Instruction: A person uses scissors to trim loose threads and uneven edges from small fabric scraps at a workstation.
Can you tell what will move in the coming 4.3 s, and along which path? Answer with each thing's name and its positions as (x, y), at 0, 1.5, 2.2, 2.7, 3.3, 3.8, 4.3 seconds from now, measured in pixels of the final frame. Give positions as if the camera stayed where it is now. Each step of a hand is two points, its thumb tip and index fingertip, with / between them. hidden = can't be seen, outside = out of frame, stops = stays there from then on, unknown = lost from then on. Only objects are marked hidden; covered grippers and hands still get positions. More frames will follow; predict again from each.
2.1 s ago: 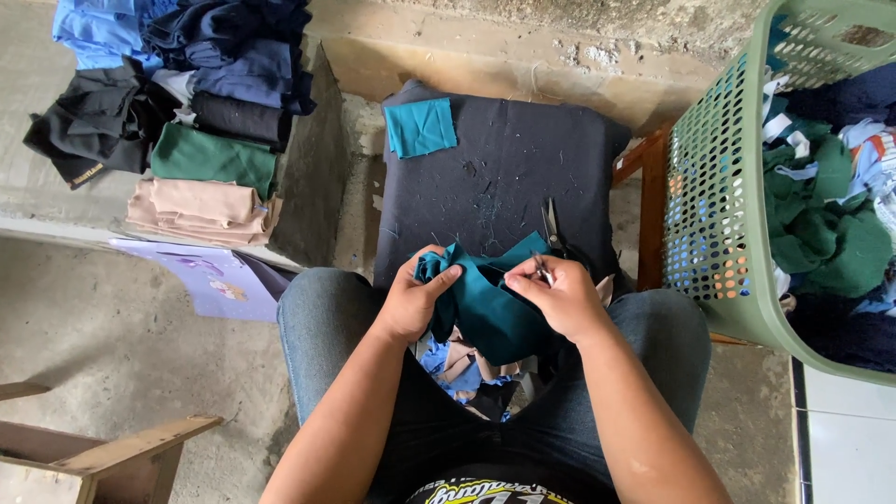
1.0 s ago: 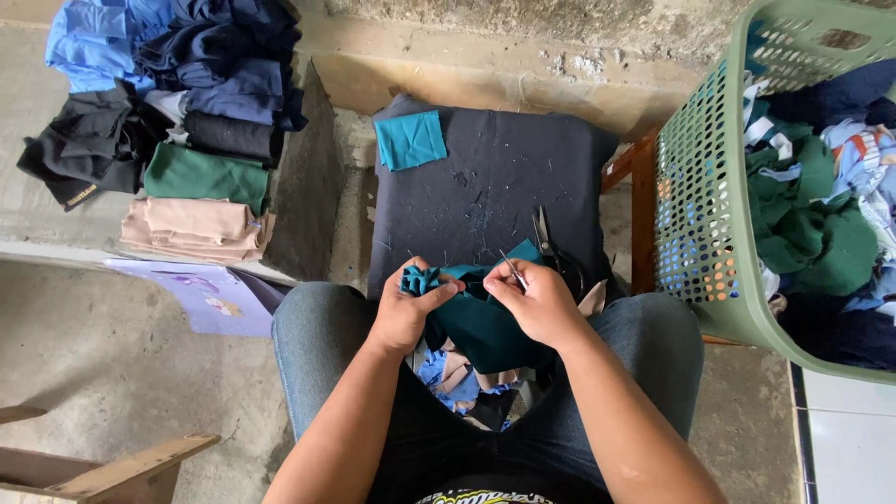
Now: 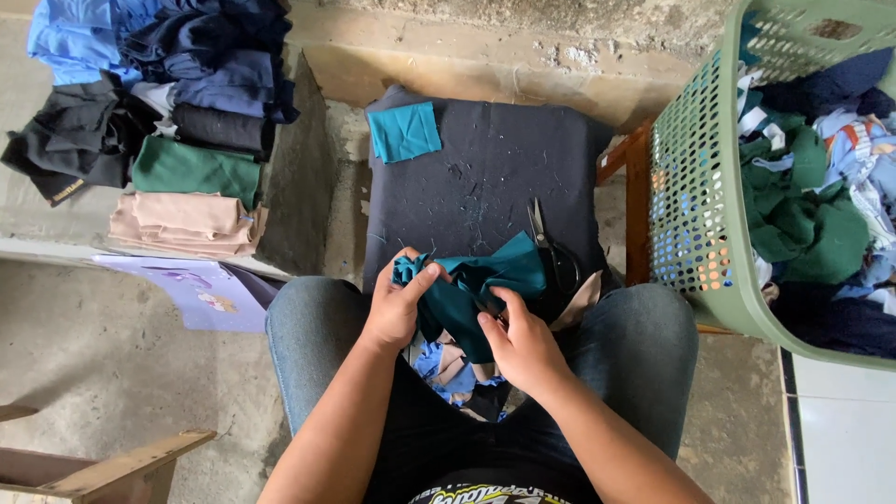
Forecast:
large dark teal fabric scrap: (473, 291) (472, 293) (467, 292) (451, 278) (467, 282) (458, 279) (456, 276)
small metal thread snips: (494, 314) (584, 286) (584, 235) (585, 196) (535, 269) (508, 309) (508, 311)
left hand: (438, 265)/(435, 272) (438, 264)/(436, 264) (411, 265)/(368, 232) (501, 307)/(506, 304) (474, 300)/(487, 275) (474, 304)/(490, 278) (476, 308)/(494, 284)
right hand: (483, 315)/(494, 292) (588, 255)/(585, 256) (555, 227)/(542, 234) (553, 195)/(536, 199) (580, 258)/(567, 252) (504, 318)/(508, 303) (505, 317)/(505, 307)

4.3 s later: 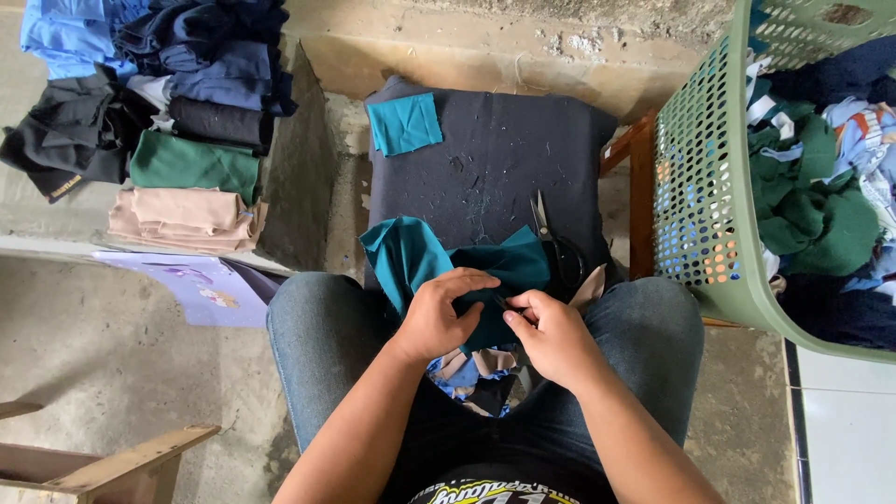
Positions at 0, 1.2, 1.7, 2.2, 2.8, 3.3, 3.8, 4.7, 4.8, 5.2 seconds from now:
large dark teal fabric scrap: (459, 272) (466, 288) (479, 300) (473, 292) (466, 292) (475, 301) (478, 302) (481, 301) (483, 303) (481, 309)
small metal thread snips: (512, 307) (550, 314) (541, 284) (545, 276) (548, 268) (521, 279) (513, 275) (587, 252) (651, 257) (502, 287)
left hand: (480, 304)/(498, 279) (424, 260)/(363, 227) (454, 266)/(451, 263) (423, 252)/(427, 247) (420, 252)/(426, 245) (448, 269)/(447, 265) (458, 278)/(434, 269) (459, 279)/(458, 270) stops
right hand: (509, 312)/(509, 303) (538, 340)/(543, 341) (502, 303)/(513, 267) (520, 286)/(519, 280) (518, 279)/(519, 275) (481, 282)/(498, 242) (485, 284)/(487, 283) (569, 239)/(562, 242) (628, 231)/(624, 236) (475, 296)/(480, 282)

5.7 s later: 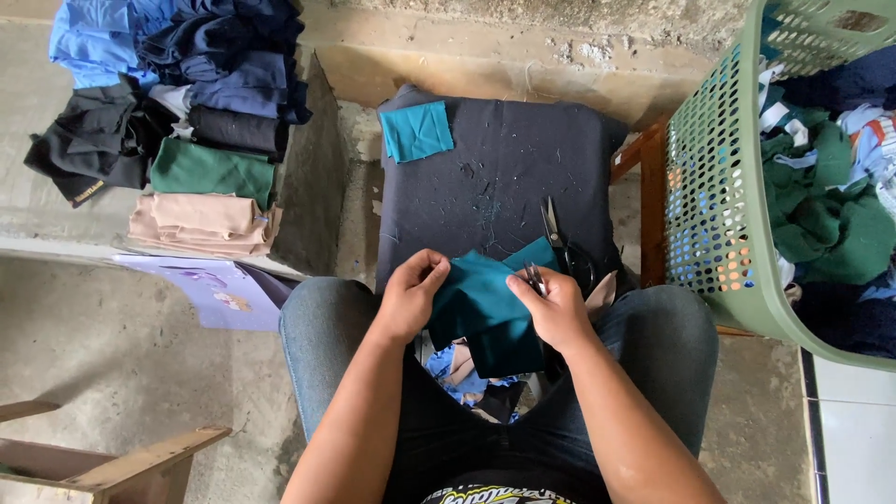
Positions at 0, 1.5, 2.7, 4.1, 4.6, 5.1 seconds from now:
small metal thread snips: (533, 280) (512, 288) stops
left hand: (446, 264)/(452, 268) (477, 283)/(472, 278) (477, 286)/(481, 288) (475, 279)/(483, 281) (473, 278)/(481, 282) (478, 281)/(485, 288)
right hand: (508, 278)/(511, 288) (497, 290)/(493, 276) (489, 295)/(484, 287) (494, 293)/(487, 280) (498, 288)/(494, 278) (493, 294)/(489, 278)

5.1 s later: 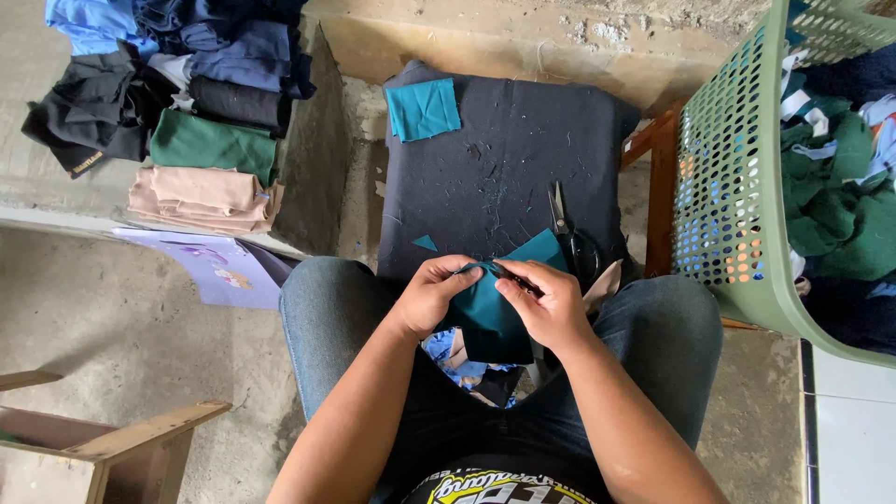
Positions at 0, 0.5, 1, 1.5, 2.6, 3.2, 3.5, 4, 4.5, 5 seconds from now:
left hand: (483, 267)/(491, 275) (483, 271)/(489, 280) (481, 274)/(487, 288) (487, 273)/(492, 293) (490, 273)/(497, 287) (487, 272)/(493, 288) (490, 274)/(496, 291) (495, 274)/(500, 293) (486, 276)/(489, 294) (485, 272)/(487, 292)

